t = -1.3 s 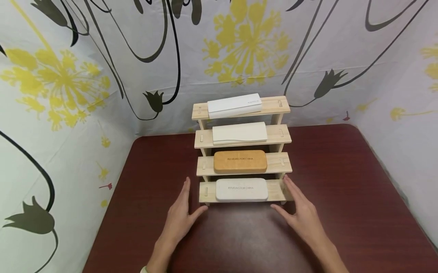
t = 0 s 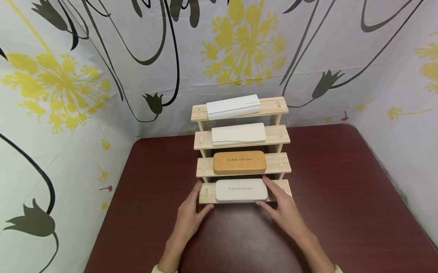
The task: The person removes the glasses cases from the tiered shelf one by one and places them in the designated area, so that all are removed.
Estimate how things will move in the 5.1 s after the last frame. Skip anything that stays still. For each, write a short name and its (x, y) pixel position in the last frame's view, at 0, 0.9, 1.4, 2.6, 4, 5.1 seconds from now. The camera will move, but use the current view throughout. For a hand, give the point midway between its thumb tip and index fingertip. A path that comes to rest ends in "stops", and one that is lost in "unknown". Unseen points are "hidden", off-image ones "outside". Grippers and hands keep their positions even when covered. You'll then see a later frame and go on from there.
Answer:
white rounded glasses case: (242, 190) (242, 190) (242, 190) (242, 190) (248, 191) (271, 192)
right hand: (264, 190) (263, 190) (263, 190) (262, 190) (269, 190) (296, 192)

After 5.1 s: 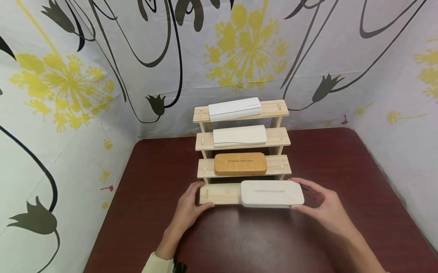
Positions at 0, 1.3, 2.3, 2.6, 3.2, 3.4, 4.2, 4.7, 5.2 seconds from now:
white rounded glasses case: (272, 193) (307, 169) (320, 158) (324, 158) (322, 158) (321, 159) (318, 160) stops
right hand: (296, 194) (334, 172) (347, 161) (351, 162) (348, 162) (346, 162) (340, 160) (337, 162) (336, 160)

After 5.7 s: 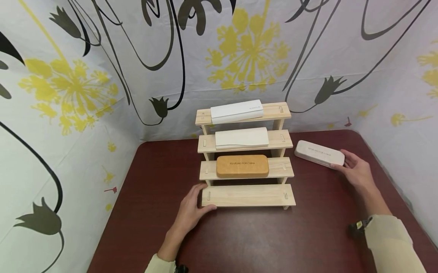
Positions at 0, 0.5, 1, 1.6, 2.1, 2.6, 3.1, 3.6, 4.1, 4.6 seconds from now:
white rounded glasses case: (320, 154) (319, 150) (319, 146) stops

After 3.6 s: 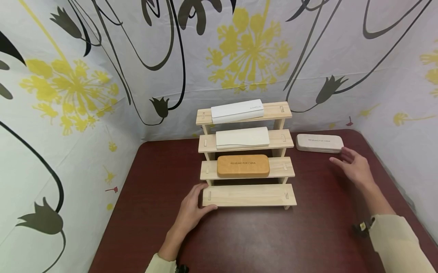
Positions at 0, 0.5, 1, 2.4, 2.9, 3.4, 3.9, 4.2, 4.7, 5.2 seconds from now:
left hand: (217, 195) (217, 195) (215, 194) (209, 173) (210, 171) (211, 169) stops
right hand: (341, 152) (329, 153) (316, 155) (283, 165) (275, 166) (269, 166) (267, 164) stops

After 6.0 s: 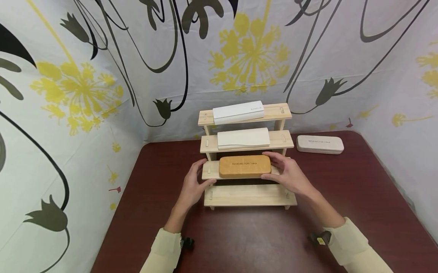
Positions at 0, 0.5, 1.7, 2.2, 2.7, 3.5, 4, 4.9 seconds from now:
orange-brown glasses case: (245, 167) (247, 168) (251, 167) (256, 165) (265, 165) (279, 167) (286, 167) (298, 167)
right hand: (266, 165) (267, 166) (273, 167) (279, 166) (287, 166) (302, 168) (309, 169) (323, 170)

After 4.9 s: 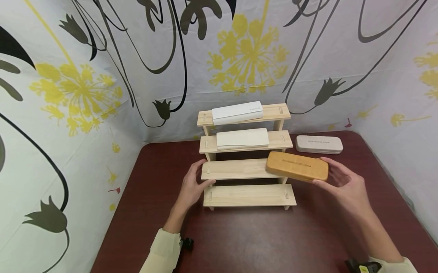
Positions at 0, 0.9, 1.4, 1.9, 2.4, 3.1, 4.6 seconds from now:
orange-brown glasses case: (297, 167) (301, 168) (305, 169) (312, 169) (317, 168) (321, 165) (320, 167)
right hand: (321, 170) (325, 171) (330, 174) (339, 174) (344, 174) (347, 170) (343, 170)

